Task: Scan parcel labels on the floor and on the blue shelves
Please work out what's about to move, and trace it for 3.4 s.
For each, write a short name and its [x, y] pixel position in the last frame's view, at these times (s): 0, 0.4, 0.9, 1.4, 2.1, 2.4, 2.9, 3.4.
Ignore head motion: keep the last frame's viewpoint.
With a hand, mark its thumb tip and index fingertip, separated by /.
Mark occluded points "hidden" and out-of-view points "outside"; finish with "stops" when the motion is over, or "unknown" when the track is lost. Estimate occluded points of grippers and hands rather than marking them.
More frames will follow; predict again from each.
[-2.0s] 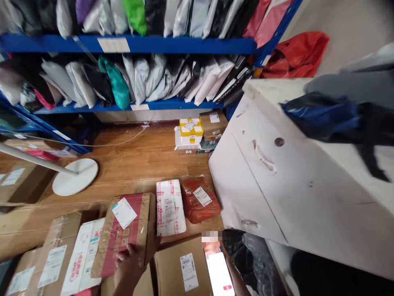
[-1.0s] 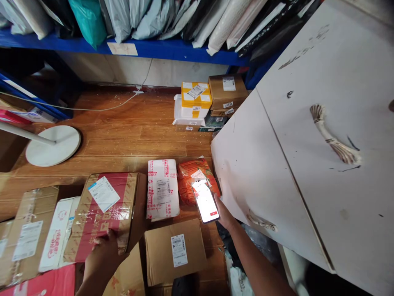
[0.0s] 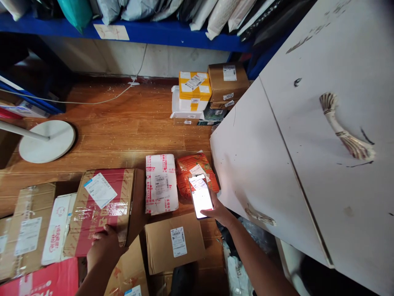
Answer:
smartphone: [201, 197] [201, 196] [200, 195] [200, 194] [199, 208] [193, 221] [156, 216] [152, 217]
right hand: [200, 208]/[200, 187] [200, 209]/[201, 187] [198, 209]/[200, 186] [198, 209]/[200, 185] [202, 229]/[199, 197] [198, 232]/[193, 209] [166, 208]/[156, 204] [162, 209]/[154, 203]

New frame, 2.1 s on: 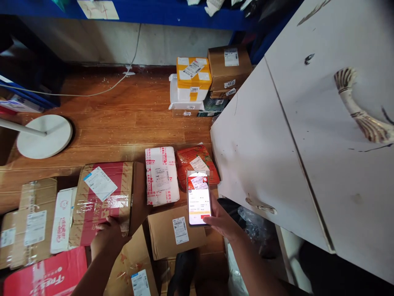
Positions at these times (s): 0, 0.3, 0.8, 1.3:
smartphone: [199, 198] [193, 211] [156, 207] [152, 209]
right hand: [202, 219]/[199, 188] [198, 221]/[194, 200] [166, 199]/[156, 196] [162, 201]/[154, 195]

